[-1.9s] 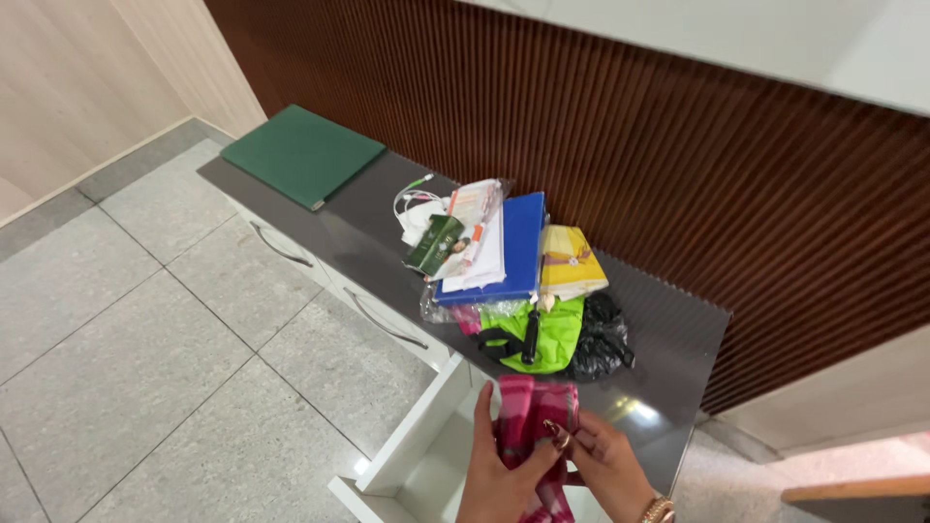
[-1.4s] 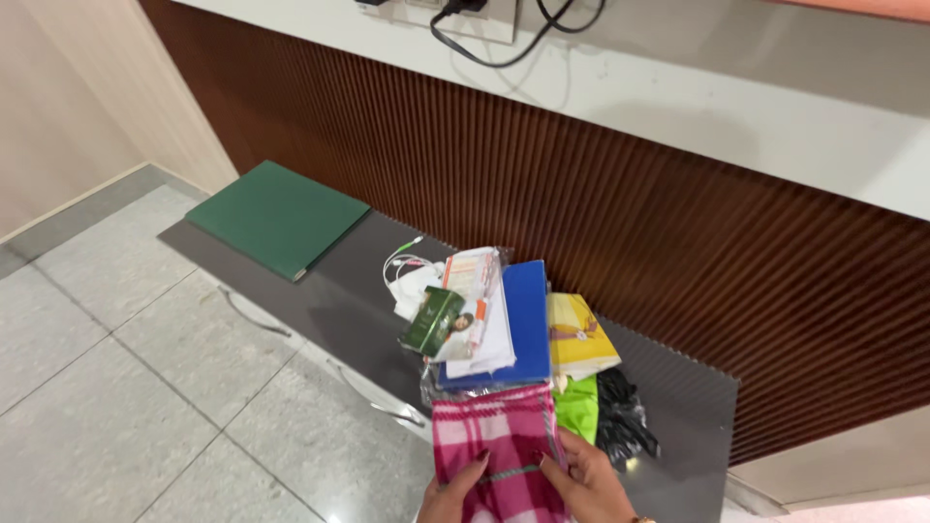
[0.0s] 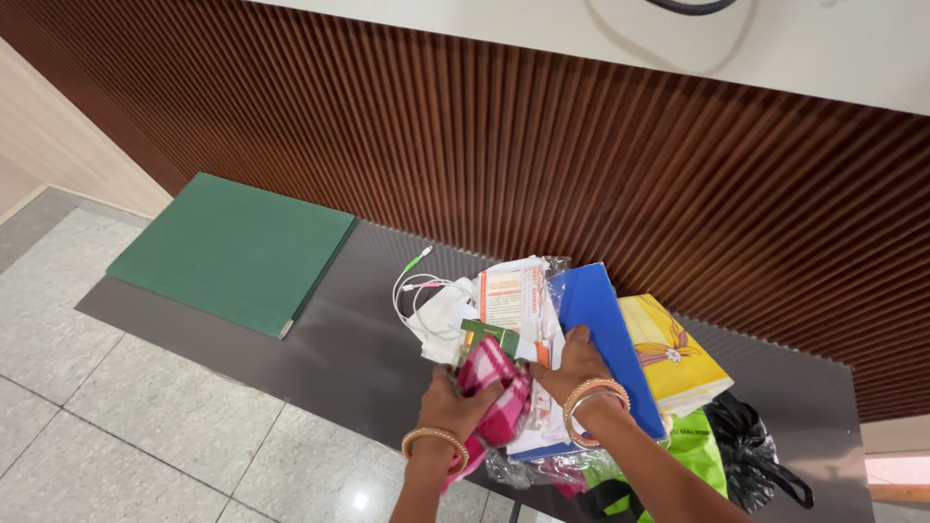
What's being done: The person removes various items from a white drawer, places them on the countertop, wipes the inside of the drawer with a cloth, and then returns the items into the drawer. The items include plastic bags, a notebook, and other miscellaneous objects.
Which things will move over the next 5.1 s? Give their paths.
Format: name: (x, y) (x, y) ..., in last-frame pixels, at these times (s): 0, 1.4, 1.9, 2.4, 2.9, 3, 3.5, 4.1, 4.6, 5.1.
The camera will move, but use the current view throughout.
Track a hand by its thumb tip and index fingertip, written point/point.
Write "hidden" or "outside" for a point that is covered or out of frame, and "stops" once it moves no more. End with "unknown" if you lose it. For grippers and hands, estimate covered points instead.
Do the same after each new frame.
pink checked cloth: (490, 395) (692, 390) (667, 295) (718, 428) (756, 426) (789, 429) (781, 407) stops
stack of leaflets in plastic sleeve: (523, 334) (637, 298) (658, 497) (768, 368) outside outside (824, 410) (663, 366) (595, 355) (631, 349)
small green box: (487, 341) (428, 328) stops
left hand: (501, 388)/(456, 378) (727, 487)/(708, 383) (688, 335)/(676, 272) (678, 441)/(655, 383) (721, 376)/(687, 333) (745, 363)/(716, 319) (706, 422)/(667, 390) (554, 392)/(543, 364) (503, 365)/(498, 342) (561, 396)/(537, 365)
right hand: (529, 367)/(574, 338) (680, 426)/(632, 368) (663, 421)/(637, 374) (771, 388)/(769, 333) outside outside/(923, 383) (818, 407)/(802, 367) (819, 333)/(784, 304) (663, 384)/(679, 334) (725, 344)/(708, 326)

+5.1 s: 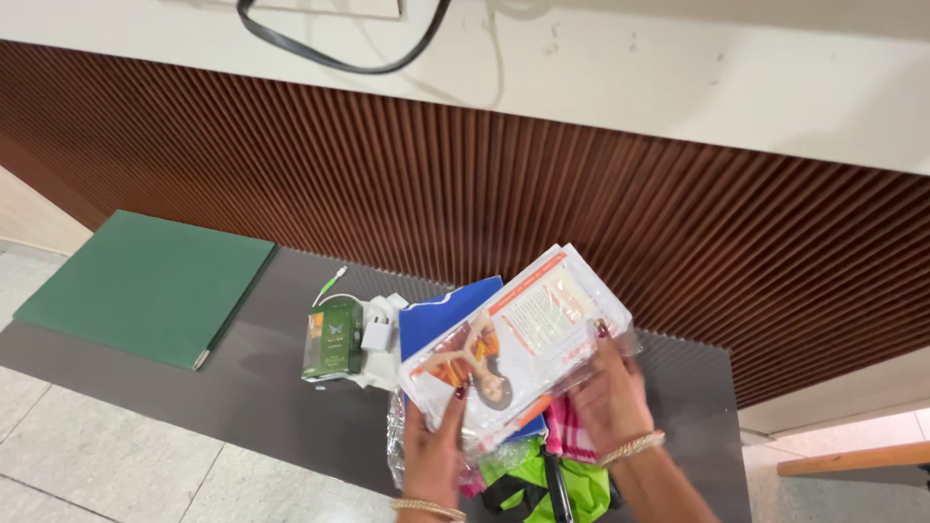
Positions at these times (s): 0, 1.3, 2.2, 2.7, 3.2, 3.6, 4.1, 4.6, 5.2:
pink checked cloth: (568, 430) (568, 430) (568, 430) (568, 430) (568, 430) (568, 430) (568, 430) (568, 430) (588, 398)
stack of leaflets in plastic sleeve: (516, 349) (511, 410) (541, 398) (544, 409) (553, 429) (665, 423) (748, 435) (835, 455) (842, 483)
blue SBI diary: (443, 320) (443, 320) (453, 369) (455, 370) (482, 352) (614, 417) (619, 457) (695, 474) (701, 490)
left hand: (462, 396)/(446, 369) (451, 352)/(458, 331) (416, 378)/(399, 379) (423, 356)/(411, 375) (463, 336)/(451, 308) (599, 446)/(582, 380) (657, 499)/(648, 465) (558, 414)/(554, 381) (555, 385)/(537, 358)
right hand: (600, 338)/(595, 323) (515, 367)/(498, 344) (541, 375)/(544, 359) (547, 383)/(551, 377) (558, 403)/(539, 406) (639, 417)/(629, 405) (694, 449)/(661, 434) (780, 487)/(770, 466) (785, 501)/(776, 490)

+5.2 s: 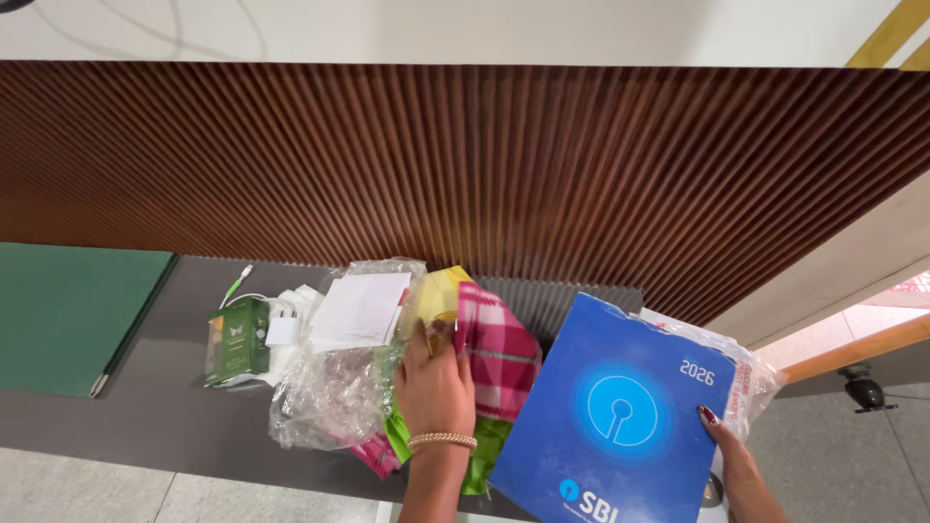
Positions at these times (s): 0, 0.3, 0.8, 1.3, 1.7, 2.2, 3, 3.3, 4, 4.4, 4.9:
pink checked cloth: (497, 352) (460, 286) (571, 405) (460, 326) (502, 326) (471, 376) (374, 347) (339, 327) (369, 307) (496, 373) (345, 291)
stack of leaflets in plastic sleeve: (745, 389) (673, 355) (561, 324) (543, 325) stops
blue SBI diary: (618, 421) (560, 400) (463, 381) (456, 379) stops
bubble wrap with white paper: (346, 357) (346, 357) (346, 357) (346, 357) (346, 357) (346, 357) (363, 356) (436, 383) (478, 392) (461, 375) (489, 387)
left hand: (464, 345)/(445, 321) (445, 343)/(451, 330) (553, 424)/(535, 370) (474, 374)/(458, 335) (515, 366)/(514, 326) (488, 435)/(472, 395) (377, 366)/(379, 331) (372, 349)/(354, 322) (389, 351)/(373, 305) (482, 433)/(494, 378) (349, 330)/(339, 294)
right hand: (711, 418)/(709, 410) (649, 392)/(634, 390) (553, 369)/(541, 356) (538, 367)/(587, 330) (541, 374)/(537, 319) (537, 373)/(539, 321) (404, 317)/(431, 311) (483, 348)/(482, 340) (525, 360)/(534, 352) (519, 360)/(508, 344) (545, 359)/(547, 352)

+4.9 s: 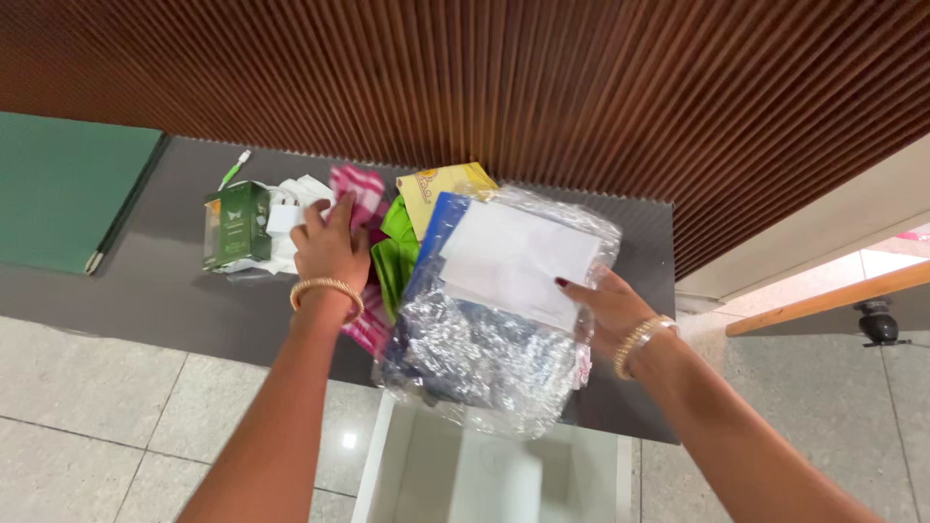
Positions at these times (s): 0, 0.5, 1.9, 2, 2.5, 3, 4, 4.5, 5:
pink checked cloth: (357, 196) (345, 228) stops
blue SBI diary: (443, 254) (443, 254) (443, 254) (443, 254) (443, 254) (443, 254) (491, 289) (490, 302) (473, 292)
bubble wrap with white paper: (501, 305) (545, 419) (512, 448) (512, 453) (505, 451) stops
left hand: (361, 236)/(352, 197) (474, 408)/(449, 350) (503, 452)/(472, 424) (499, 452)/(469, 421) (520, 469)/(517, 470) (543, 473)/(547, 463) (452, 313)/(426, 274) (447, 260)/(416, 258) (442, 238)/(396, 234)
right hand: (561, 284)/(563, 278) (611, 394)/(603, 378) (540, 405)/(545, 390) (540, 407)/(545, 391) (545, 414)/(545, 398) (566, 440)/(571, 440) (544, 307)/(559, 275) (544, 290)/(555, 297) (552, 264)/(556, 281)

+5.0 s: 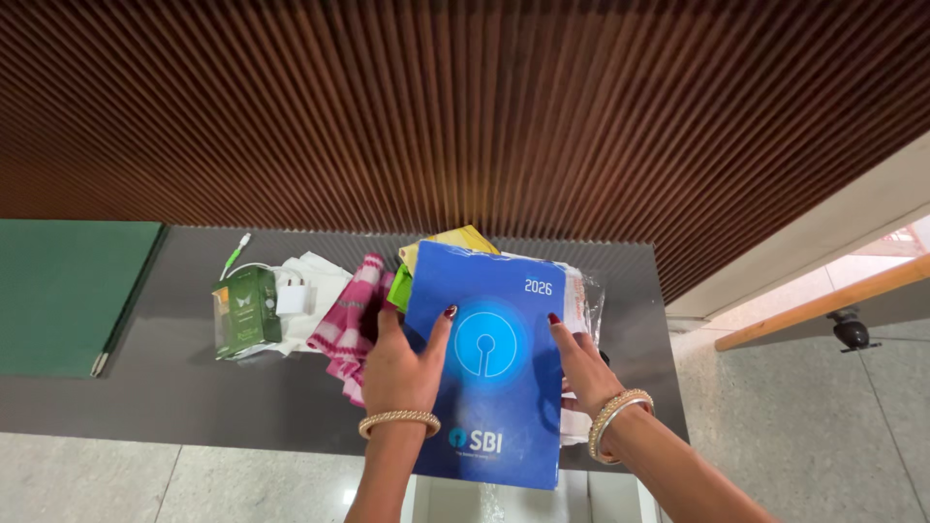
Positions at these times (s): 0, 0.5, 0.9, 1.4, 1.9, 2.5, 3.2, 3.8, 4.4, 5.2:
stack of leaflets in plastic sleeve: (580, 312) (580, 312) (580, 312) (580, 312) (580, 312) (580, 312) (580, 312) (580, 312) (544, 343) (528, 334)
blue SBI diary: (484, 363) (519, 506) outside (523, 513) (532, 492) (528, 481) (538, 494) stops
left hand: (449, 315)/(402, 312) (474, 483)/(434, 492) outside (491, 477)/(470, 467) (505, 468)/(484, 453) (572, 499)/(538, 446) (572, 504)/(561, 480) (523, 390)/(518, 372) (511, 357)/(496, 332) (520, 341)/(498, 343)
right hand: (555, 322)/(559, 334) (598, 451)/(601, 453) outside (541, 501)/(564, 487) (544, 497)/(560, 475) (532, 449)/(545, 436) (559, 483)/(550, 472) (556, 365)/(539, 366) (576, 353)/(589, 317) (546, 390)/(544, 346)

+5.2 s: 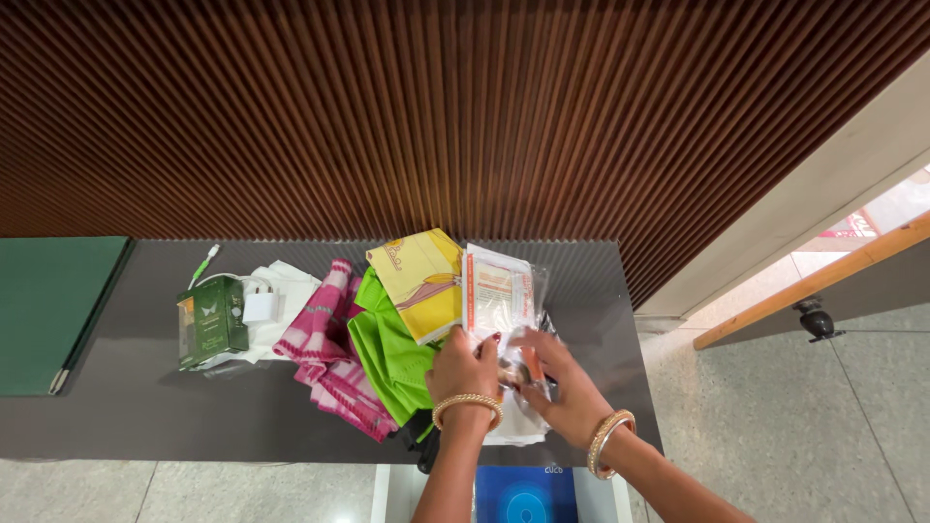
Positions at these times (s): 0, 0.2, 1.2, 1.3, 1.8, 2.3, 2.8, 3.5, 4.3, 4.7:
stack of leaflets in plastic sleeve: (501, 334) (498, 341) (573, 407) (580, 404) (589, 399) (565, 434) (499, 451) (509, 466) (529, 473) (531, 480)
black-handled screwdriver: (429, 453) (429, 453) (429, 453) (429, 453) hidden hidden hidden hidden (458, 486) (461, 499)
left hand: (494, 341)/(473, 345) (484, 338)/(472, 336) (546, 432)/(539, 414) (548, 435)/(537, 416) (544, 434)/(525, 402) (467, 465)/(463, 452) (448, 502)/(438, 483) (464, 504)/(458, 501) (454, 493)/(453, 485) (454, 486)/(454, 485)
right hand: (520, 387)/(517, 344) (532, 360)/(561, 321) (648, 426)/(631, 384) (652, 423)/(642, 367) (658, 427)/(653, 379) (617, 474)/(609, 445) (537, 486)/(534, 457) (528, 505)/(540, 490) (521, 497)/(530, 483) (524, 500)/(530, 484)

